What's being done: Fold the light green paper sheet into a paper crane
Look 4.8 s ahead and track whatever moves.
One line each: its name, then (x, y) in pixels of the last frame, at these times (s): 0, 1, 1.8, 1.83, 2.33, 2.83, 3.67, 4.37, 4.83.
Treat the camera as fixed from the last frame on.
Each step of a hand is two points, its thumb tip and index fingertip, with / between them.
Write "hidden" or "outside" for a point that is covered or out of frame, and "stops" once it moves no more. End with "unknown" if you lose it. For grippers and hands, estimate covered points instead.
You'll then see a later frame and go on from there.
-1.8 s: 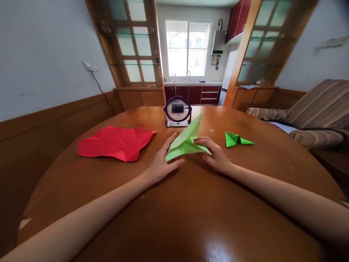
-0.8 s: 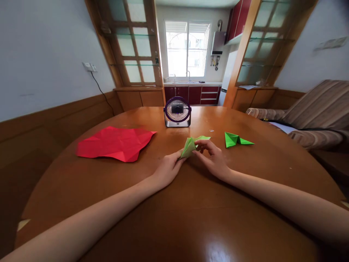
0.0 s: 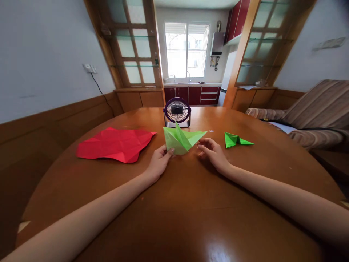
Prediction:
light green origami paper: (181, 140) (190, 145) (185, 152) (185, 151) (182, 152) (179, 148) (186, 143) (180, 140) (184, 142)
left hand: (177, 148)/(179, 147) (181, 164)/(182, 139) (175, 149)/(170, 131) (175, 147)/(169, 130) (170, 142)/(169, 143) (164, 133)/(167, 142) (179, 142)/(179, 134) (176, 140)/(167, 130) (185, 149)/(182, 135)
right hand: (198, 146)/(199, 143) (197, 151)/(196, 145) (197, 152)/(194, 147) (197, 153)/(194, 147) (193, 148)/(193, 144) (195, 142)/(188, 138) unknown

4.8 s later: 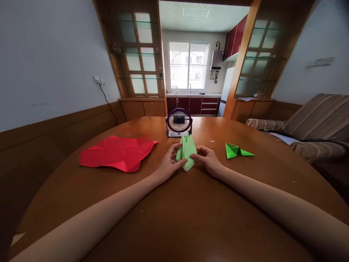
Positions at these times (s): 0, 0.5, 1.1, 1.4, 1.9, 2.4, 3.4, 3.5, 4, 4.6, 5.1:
light green origami paper: (187, 152) (187, 157) (179, 150) (179, 150) (180, 149) (184, 151) (182, 160) (182, 160) (182, 160) (182, 161) (183, 163)
left hand: (187, 160)/(184, 145) (186, 159)/(182, 152) (181, 153)/(167, 141) (179, 150)/(166, 138) (178, 152)/(160, 139) (174, 149)/(159, 137) (186, 154)/(186, 156) (186, 155)/(186, 156) (188, 155)/(187, 154) (189, 156)/(188, 155) (189, 158)/(188, 157)
right hand: (191, 156)/(194, 154) (191, 155)/(192, 155) (189, 161)/(189, 152) (189, 159)/(190, 151) (191, 156)/(192, 150) (194, 152)/(193, 150) (193, 157)/(188, 156) (193, 158)/(188, 157) (193, 156)/(189, 155) (193, 157)/(193, 159) (194, 160)/(193, 162)

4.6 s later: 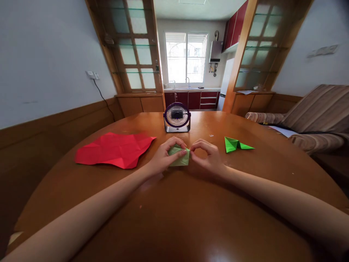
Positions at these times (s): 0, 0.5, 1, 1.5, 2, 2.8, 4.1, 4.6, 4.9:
light green origami paper: (180, 156) (181, 158) (179, 154) (181, 156) (181, 160) (179, 151) (188, 164) stops
left hand: (187, 151)/(186, 150) (187, 153)/(186, 152) (185, 146)/(181, 146) (184, 142)/(184, 140) (184, 140)/(183, 141) (172, 142)/(169, 144) (191, 170)/(193, 159) (190, 167)/(195, 160) (190, 168)/(195, 164)
right hand: (191, 152)/(191, 154) (192, 155)/(191, 157) (189, 154)/(189, 146) (189, 151)/(187, 153) (187, 152)/(186, 153) (187, 154)/(184, 153) (196, 158)/(194, 159) (200, 168)/(197, 163) (198, 166)/(198, 164)

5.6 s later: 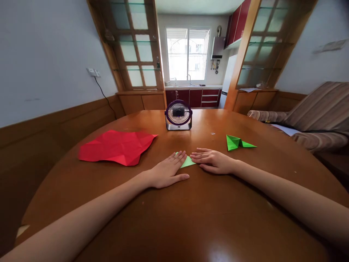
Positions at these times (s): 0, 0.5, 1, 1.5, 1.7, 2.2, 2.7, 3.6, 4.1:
light green origami paper: (187, 162) (182, 161) (180, 160) (184, 163) (188, 166) (188, 174) (188, 174) (186, 168) (188, 171)
left hand: (189, 177)/(188, 156) (179, 178)/(178, 156) (179, 183)/(184, 163) (183, 173)/(178, 157) (182, 172)/(185, 166) (178, 176)/(182, 171) (178, 172)/(181, 171) (177, 167)/(173, 164) (184, 184)/(187, 162)
right hand: (201, 168)/(188, 163) (202, 171)/(189, 166) (202, 171)/(190, 167) (197, 169)/(192, 169) (196, 166)/(191, 167) (198, 171)/(192, 166) (198, 168)/(192, 165) (193, 162)/(196, 161) (194, 165)/(192, 166)

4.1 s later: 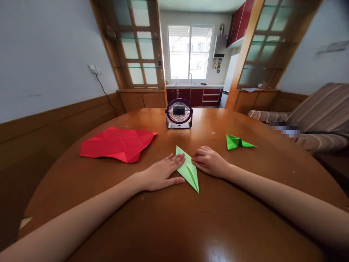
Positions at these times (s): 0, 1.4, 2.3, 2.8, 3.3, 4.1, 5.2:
light green origami paper: (187, 168) (182, 164) (183, 155) (186, 160) (186, 169) stops
left hand: (183, 181)/(187, 160) (179, 170)/(182, 160) (168, 151)/(168, 140) (181, 171)/(184, 166) (177, 174)/(180, 171) (176, 162)/(176, 153) (184, 181)/(190, 163)
right hand: (193, 163)/(192, 164) (192, 178)/(186, 165) (197, 154)/(195, 151) (197, 160)/(190, 156) (197, 171)/(190, 165) (194, 161)/(195, 161) (198, 169)/(189, 169)

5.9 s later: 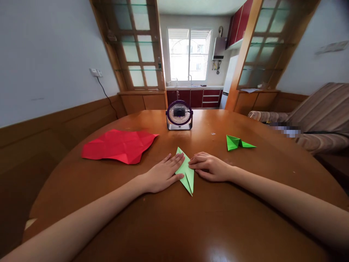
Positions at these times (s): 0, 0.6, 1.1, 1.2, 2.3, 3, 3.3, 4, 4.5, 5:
left hand: (183, 177)/(188, 158) (184, 163)/(189, 157) (187, 167)/(189, 154) (188, 171)/(189, 153) (178, 163)/(182, 152) (182, 169)/(188, 158) (183, 172)/(188, 158) (184, 175)/(183, 154) (184, 168)/(186, 157) (186, 169)/(191, 161)
right hand: (197, 172)/(188, 171) (198, 174)/(186, 174) (197, 180)/(186, 179) (196, 185)/(188, 186) (194, 192)/(186, 187) (194, 177)/(190, 177) (195, 180)/(186, 177) (201, 181)/(215, 182) (201, 172)/(197, 171) (201, 172)/(198, 171)

